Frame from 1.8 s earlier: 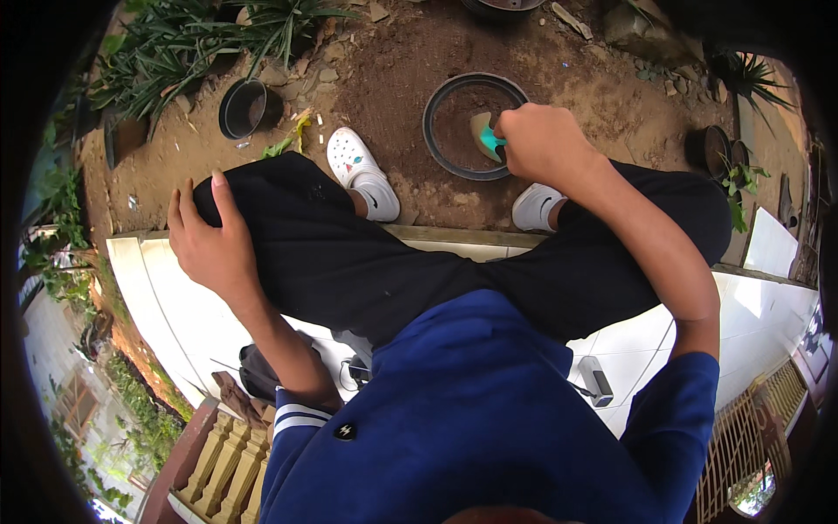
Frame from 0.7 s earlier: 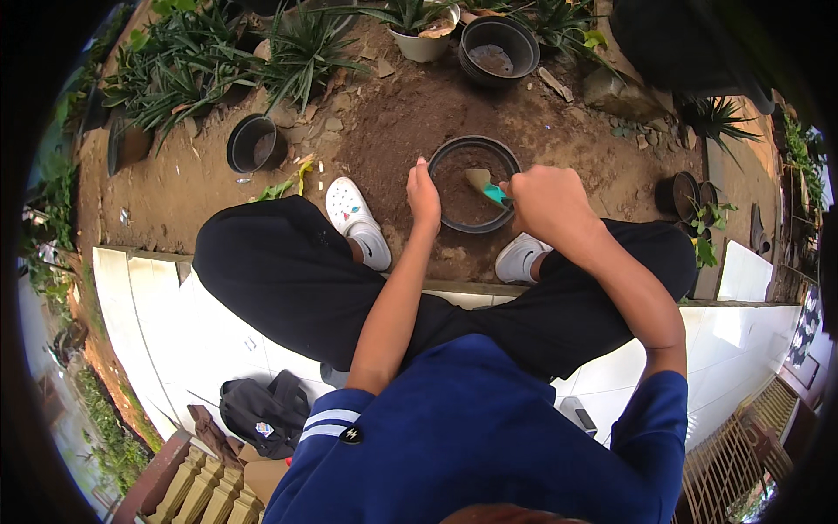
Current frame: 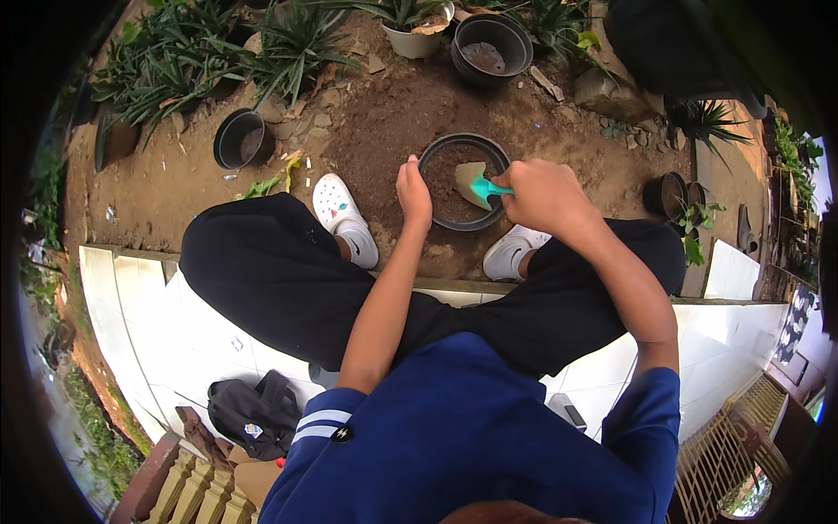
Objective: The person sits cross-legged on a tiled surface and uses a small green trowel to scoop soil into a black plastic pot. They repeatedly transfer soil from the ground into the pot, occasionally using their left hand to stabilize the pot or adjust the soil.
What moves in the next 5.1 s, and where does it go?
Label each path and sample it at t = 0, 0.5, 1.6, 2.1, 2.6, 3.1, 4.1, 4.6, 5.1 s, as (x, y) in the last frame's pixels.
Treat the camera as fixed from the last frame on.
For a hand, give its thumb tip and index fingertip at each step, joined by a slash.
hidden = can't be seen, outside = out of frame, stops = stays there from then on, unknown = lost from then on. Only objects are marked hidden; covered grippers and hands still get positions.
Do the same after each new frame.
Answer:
small green trowel: (481, 187) (479, 203) (478, 202) (480, 201) (480, 201) (480, 201) (488, 199) (491, 195) (493, 203)
left hand: (410, 157)/(422, 169) (404, 159)/(421, 162) (406, 166)/(412, 168) (553, 466)/(591, 429) outside/(580, 493) (551, 509)/(583, 502) outside/(526, 518) (208, 471)/(253, 502) (244, 222)/(190, 211)
right hand: (515, 201)/(513, 193) (509, 215)/(495, 201) (502, 210)/(496, 199) (503, 209)/(502, 199) (503, 212)/(502, 203) (510, 208)/(503, 197) (521, 203)/(507, 193) (520, 204)/(505, 193) (523, 209)/(513, 199)

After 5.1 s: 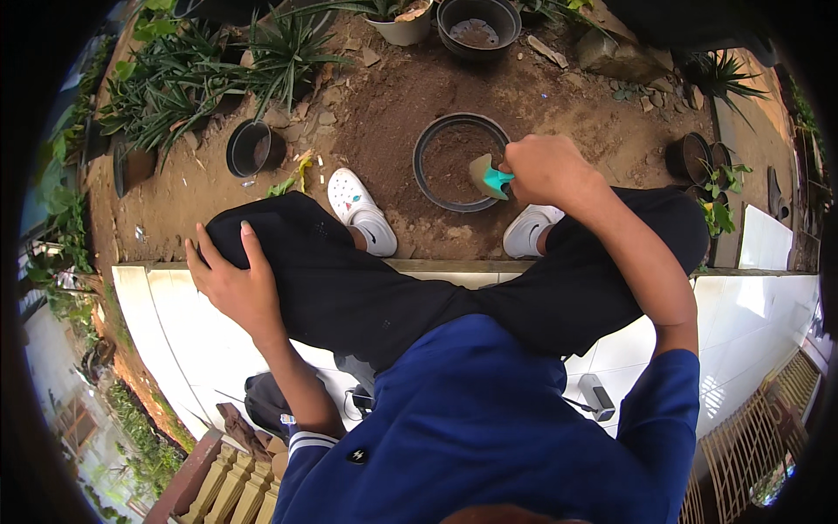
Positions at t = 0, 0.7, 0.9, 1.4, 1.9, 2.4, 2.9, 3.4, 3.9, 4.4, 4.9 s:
small green trowel: (492, 178) (475, 173) (484, 170) (490, 174) (485, 177) (488, 158) (479, 158) (476, 173) (472, 174) (475, 150) (472, 162)
left hand: (248, 228)/(199, 226) (411, 208)/(412, 138) (427, 201)/(423, 125) (429, 197)/(434, 111) (421, 207)/(432, 120) stops
right hand: (524, 182)/(514, 172) (506, 179)/(505, 173) (514, 177)/(502, 162) (529, 180)/(514, 171) (522, 189)/(518, 185) (517, 167)/(513, 160) (509, 168)/(509, 164) (517, 185)/(508, 181) (518, 181)/(495, 165) (498, 169)/(501, 161) (501, 183)/(496, 176)

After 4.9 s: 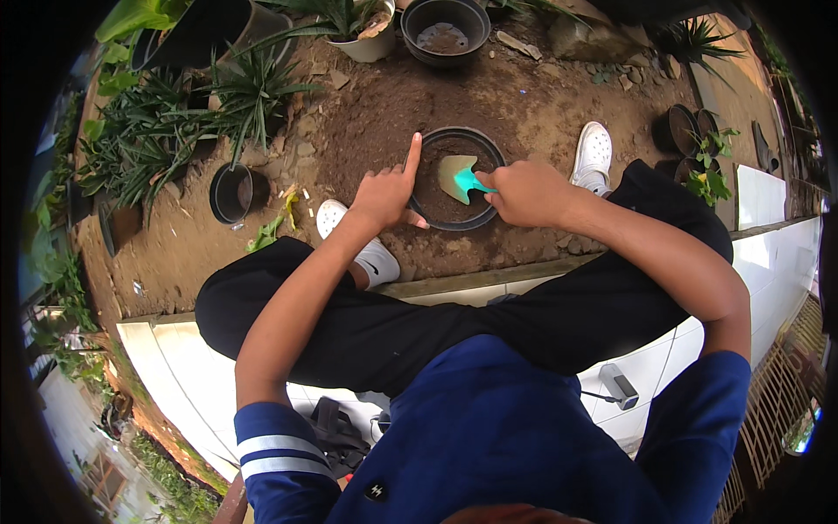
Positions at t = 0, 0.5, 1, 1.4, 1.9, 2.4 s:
small green trowel: (465, 179) (467, 194) (470, 189) (472, 196) (473, 179) (461, 188)
right hand: (497, 198)/(491, 190) (507, 209)/(508, 203) (514, 194)/(499, 182) (513, 213)/(515, 202) (506, 207)/(493, 187) (499, 199)/(491, 188)

